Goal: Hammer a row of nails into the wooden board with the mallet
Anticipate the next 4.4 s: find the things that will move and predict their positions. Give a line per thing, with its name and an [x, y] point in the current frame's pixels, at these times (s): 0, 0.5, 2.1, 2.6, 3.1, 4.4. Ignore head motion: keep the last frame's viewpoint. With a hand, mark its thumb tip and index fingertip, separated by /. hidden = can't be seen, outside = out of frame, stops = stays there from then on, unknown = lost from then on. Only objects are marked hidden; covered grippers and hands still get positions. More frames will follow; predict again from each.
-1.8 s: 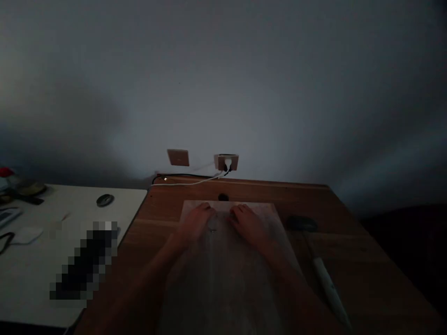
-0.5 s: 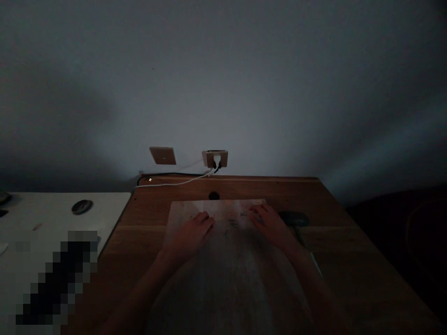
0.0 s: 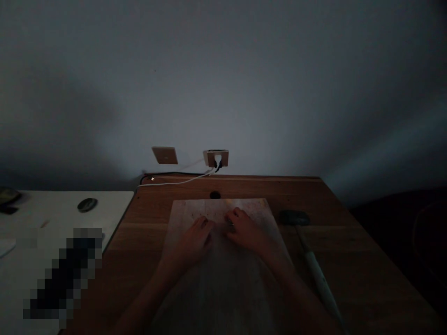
mallet with black head and white grip: [308, 253] [308, 253] [264, 253] [246, 250] [231, 247] [231, 247]
square wooden board: [223, 257] [223, 257] [223, 257] [223, 257] [194, 249] [153, 262]
black smartphone: [66, 274] [66, 274] [66, 274] [65, 265] [34, 259] [41, 256]
bunch of small metal nails: [225, 226] [218, 230] [219, 242] stops
left hand: [206, 237]/[215, 230] [211, 234]/[218, 229] [121, 275]/[130, 257] [77, 263]/[60, 252] [47, 258]/[24, 250] [82, 258]/[83, 250]
right hand: [225, 230]/[225, 221] [224, 232]/[218, 228] [264, 247]/[266, 244] unknown

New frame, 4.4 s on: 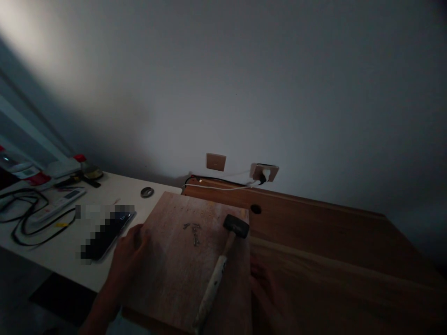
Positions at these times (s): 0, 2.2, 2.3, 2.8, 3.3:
mallet with black head and white grip: [223, 261] [329, 274] [337, 284] [337, 297] [337, 294]
square wooden board: [194, 256] [251, 269] stops
left hand: [147, 233]/[144, 228] [259, 223]/[263, 225] [266, 224]/[270, 225] [290, 236]/[296, 239] [289, 237]/[294, 241]
right hand: [251, 274]/[247, 262] [332, 277]/[315, 280] [333, 281]/[318, 279] [328, 291]/[318, 285] [322, 281]/[318, 285]

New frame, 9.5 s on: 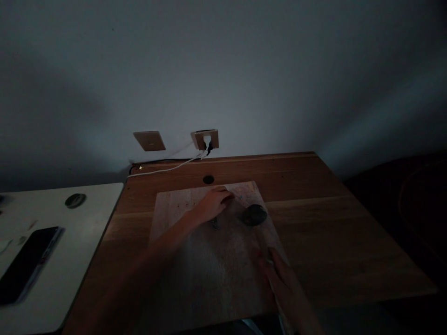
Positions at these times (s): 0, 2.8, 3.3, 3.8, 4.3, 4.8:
mallet with black head and white grip: [267, 254] [252, 226] [263, 227] [256, 233] [263, 245] [264, 250]
left hand: [226, 200]/[234, 200] [228, 205]/[233, 188] [227, 201]/[233, 189] [224, 203]/[230, 193] [214, 227]/[221, 224] [216, 205]/[223, 202]
right hand: [261, 257]/[261, 250] [243, 222]/[243, 226] [251, 220]/[255, 232] [245, 221]/[252, 235] [249, 236]/[256, 247] [250, 246]/[248, 237]

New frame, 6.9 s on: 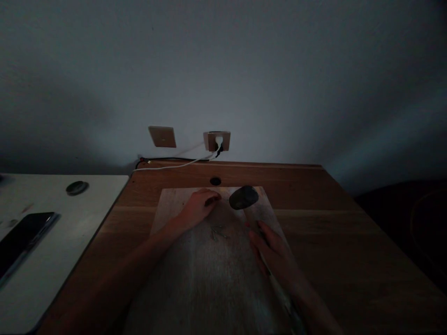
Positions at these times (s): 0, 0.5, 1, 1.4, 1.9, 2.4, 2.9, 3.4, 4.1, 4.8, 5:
mallet with black head and white grip: [261, 239] [256, 235] [252, 234] [245, 232] [256, 237] [255, 252] [256, 252] [255, 251] [234, 233] [258, 247] [258, 247]
left hand: [215, 201]/[220, 200] [214, 202]/[222, 201] [215, 202]/[223, 198] [213, 205]/[218, 194] [218, 229]/[223, 230] [203, 199]/[210, 198] [204, 201]/[210, 201] [207, 201]/[211, 198] [204, 205]/[210, 189] [213, 234]/[222, 234] [212, 235]/[219, 235]
right hand: [248, 231]/[246, 235] [242, 225]/[241, 228] [239, 224]/[238, 227] [231, 224]/[231, 227] [241, 226]/[244, 234] [242, 244]/[239, 245] [241, 244]/[238, 238] [240, 243]/[236, 241] [220, 222]/[218, 223] [246, 238]/[244, 240] unknown

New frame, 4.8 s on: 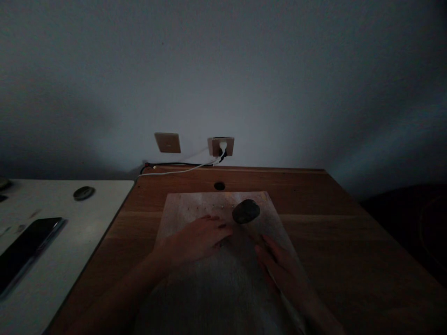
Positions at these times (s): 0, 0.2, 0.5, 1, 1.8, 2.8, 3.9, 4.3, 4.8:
mallet with black head and white grip: [265, 253] [265, 253] [264, 252] [264, 253] [247, 242] [233, 239] [266, 255] [259, 253] [243, 240]
left hand: [219, 240]/[229, 239] [218, 240]/[225, 240] [205, 211]/[209, 210] [202, 206]/[206, 205] [203, 207]/[210, 204] [204, 211]/[209, 199] [225, 242]/[230, 241] [193, 204]/[198, 202] [195, 208]/[199, 207]

